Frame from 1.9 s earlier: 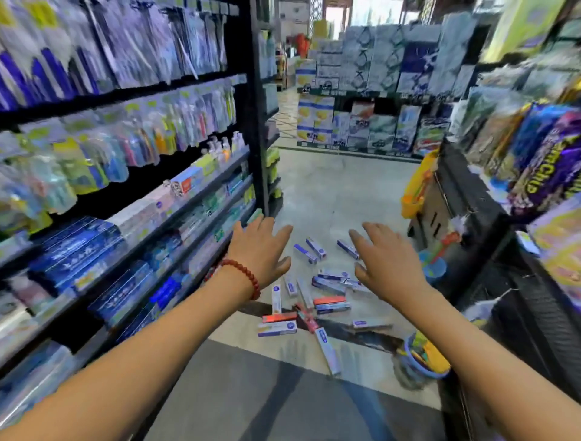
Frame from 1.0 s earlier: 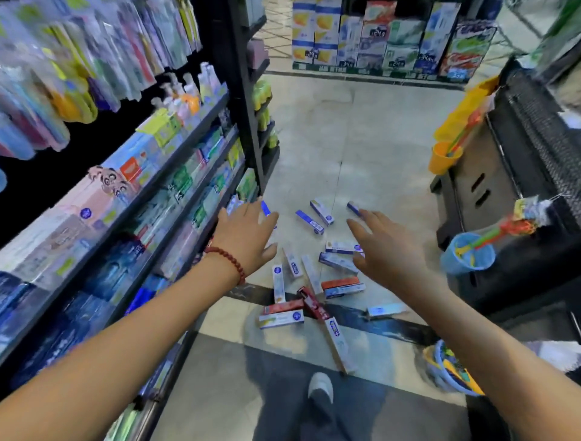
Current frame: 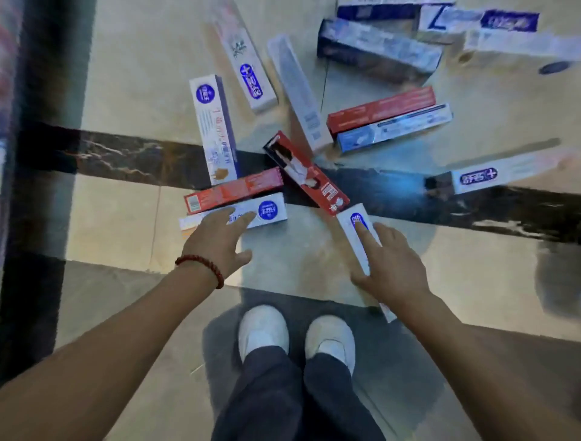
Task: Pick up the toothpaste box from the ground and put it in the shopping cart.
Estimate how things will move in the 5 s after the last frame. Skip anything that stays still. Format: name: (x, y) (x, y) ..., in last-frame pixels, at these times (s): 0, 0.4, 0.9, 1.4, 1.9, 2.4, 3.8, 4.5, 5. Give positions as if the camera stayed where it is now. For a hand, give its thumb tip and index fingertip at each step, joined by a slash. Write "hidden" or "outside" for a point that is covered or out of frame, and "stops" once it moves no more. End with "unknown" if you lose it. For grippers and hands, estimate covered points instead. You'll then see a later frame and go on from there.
white and blue toothpaste box with round pictures: (233, 215) (235, 219) (256, 260) hidden hidden hidden hidden hidden hidden
white and pink tea toothpaste box: (367, 259) (371, 245) (372, 287) hidden hidden hidden hidden hidden hidden
left hand: (252, 248)/(252, 207) (230, 231)/(262, 200) (270, 261)/(259, 196) unknown
right hand: (350, 266)/(358, 217) (359, 253)/(343, 213) (342, 260)/(350, 191) unknown

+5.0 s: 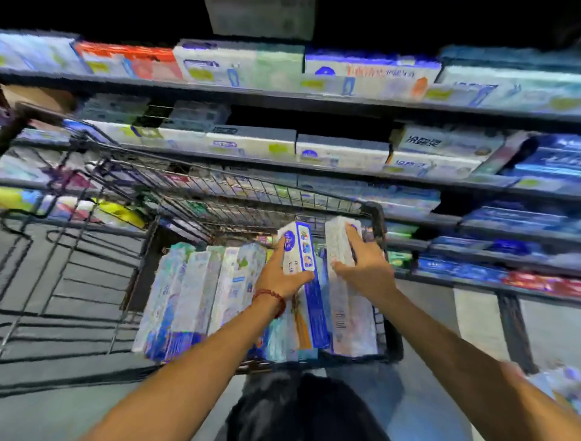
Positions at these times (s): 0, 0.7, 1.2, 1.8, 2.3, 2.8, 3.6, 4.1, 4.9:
white and blue toothpaste box with round pictures: (304, 286) (327, 295) stops
white and pink tea toothpaste box: (350, 286) (362, 286) stops
red toothpaste box: hidden hidden hidden (526, 392) (526, 392) (526, 392) (526, 392) (524, 392) outside
red toothpaste box: (541, 431) (541, 431) (541, 431) (541, 431) (541, 431) (541, 431) (541, 431) (541, 429) outside
left hand: (318, 275)/(289, 235) (327, 240)/(326, 203) (567, 234)/outside unknown
right hand: (334, 261)/(349, 224) (391, 265)/(398, 249) outside unknown

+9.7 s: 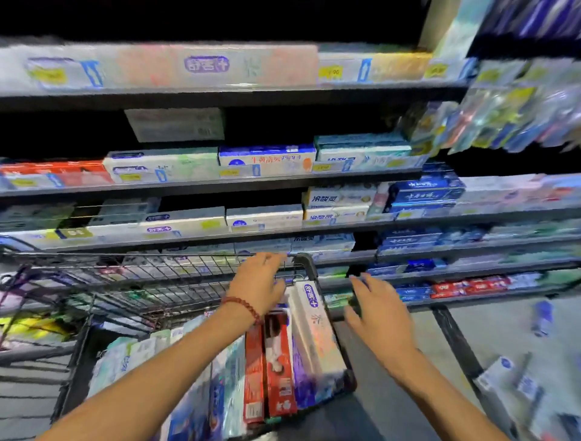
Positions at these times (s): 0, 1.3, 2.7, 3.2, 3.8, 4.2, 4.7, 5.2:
white and blue toothpaste box with orange lettering: hidden (492, 372) (492, 372) (492, 372) (512, 375) outside outside outside
pale pink and silver toothpaste box: hidden (540, 415) (540, 415) (540, 415) (560, 409) outside outside outside
left hand: (284, 276)/(284, 249) outside outside (509, 385)/(510, 364) (514, 384)/(514, 361) outside outside outside
right hand: (345, 313)/(353, 282) outside outside (541, 411)/(552, 403) (554, 408)/(573, 397) outside outside outside

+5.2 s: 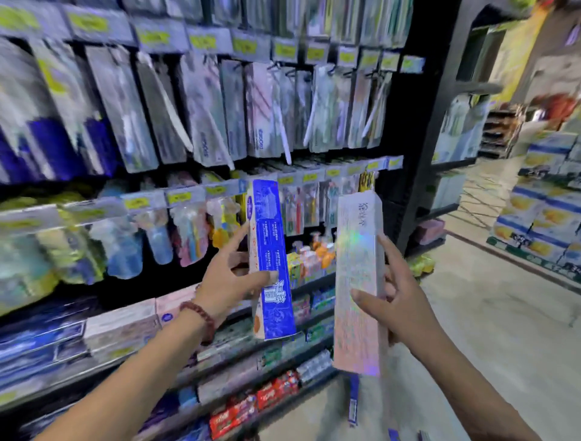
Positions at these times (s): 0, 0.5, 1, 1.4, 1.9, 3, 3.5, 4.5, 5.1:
white and blue toothpaste box with orange lettering: (270, 259) outside hidden hidden hidden hidden hidden hidden hidden
pale pink and silver toothpaste box: (360, 282) (79, 372) hidden hidden hidden hidden hidden hidden hidden
left hand: (275, 275)/(254, 220) outside unknown
right hand: (347, 293)/(377, 230) (111, 348)/(145, 214) unknown

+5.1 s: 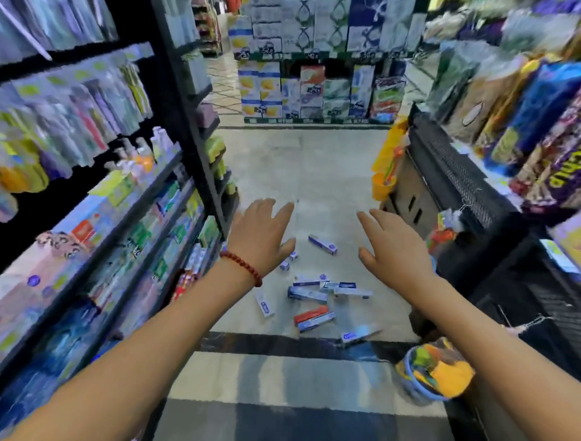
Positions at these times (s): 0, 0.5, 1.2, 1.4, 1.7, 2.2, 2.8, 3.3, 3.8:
blue Crest toothpaste box: (317, 322) (317, 322) (317, 322) (317, 322) (317, 321) (318, 317) (300, 249) (260, 160) (178, 136)
white and pink tea toothpaste box: (360, 334) (360, 334) (360, 334) (360, 334) (362, 332) (348, 323) (334, 254) (314, 165) (251, 112)
left hand: (295, 234)/(290, 197) (316, 233)/(316, 214) (316, 319)/(315, 307) (318, 326)/(318, 313) (312, 331)/(319, 318) (318, 319)/(316, 307) (302, 249)/(293, 236) (270, 160)/(252, 143) (195, 132)/(147, 108)
right hand: (361, 246)/(362, 212) (360, 249)/(359, 234) (355, 329)/(349, 315) (358, 338)/(347, 322) (357, 338)/(348, 324) (341, 320)/(349, 306) (329, 248)/(335, 229) (307, 150)/(316, 126) (232, 77)/(229, 54)

